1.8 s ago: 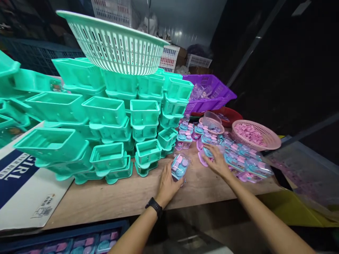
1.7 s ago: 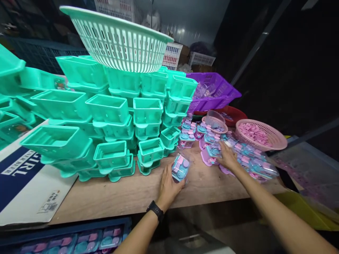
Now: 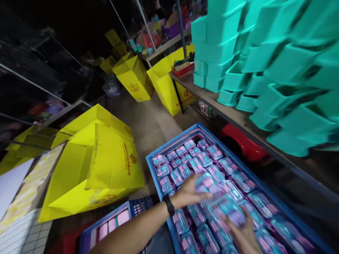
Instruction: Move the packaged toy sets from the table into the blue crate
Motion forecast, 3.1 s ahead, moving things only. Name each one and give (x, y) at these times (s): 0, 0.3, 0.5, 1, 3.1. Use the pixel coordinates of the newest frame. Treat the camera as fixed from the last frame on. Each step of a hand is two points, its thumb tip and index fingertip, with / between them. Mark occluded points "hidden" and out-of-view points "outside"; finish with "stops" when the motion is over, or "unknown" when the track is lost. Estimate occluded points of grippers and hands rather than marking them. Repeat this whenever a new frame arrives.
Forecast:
packaged pink and blue toy set: (208, 187) (169, 148) (167, 149) (168, 152) hidden
left hand: (214, 198)/(206, 171) (171, 148)/(171, 144) (171, 148)/(171, 146) (172, 154)/(171, 153) unknown

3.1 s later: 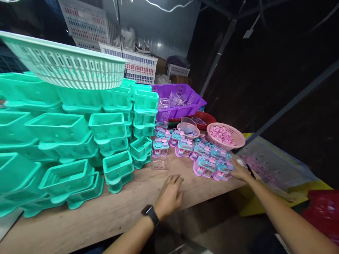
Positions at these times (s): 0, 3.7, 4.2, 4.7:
packaged pink and blue toy set: hidden hidden (172, 150) (184, 147)

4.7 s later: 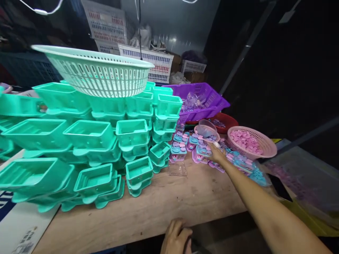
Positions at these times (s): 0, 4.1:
packaged pink and blue toy set: (202, 153) outside
left hand: (184, 238)/(193, 232) outside

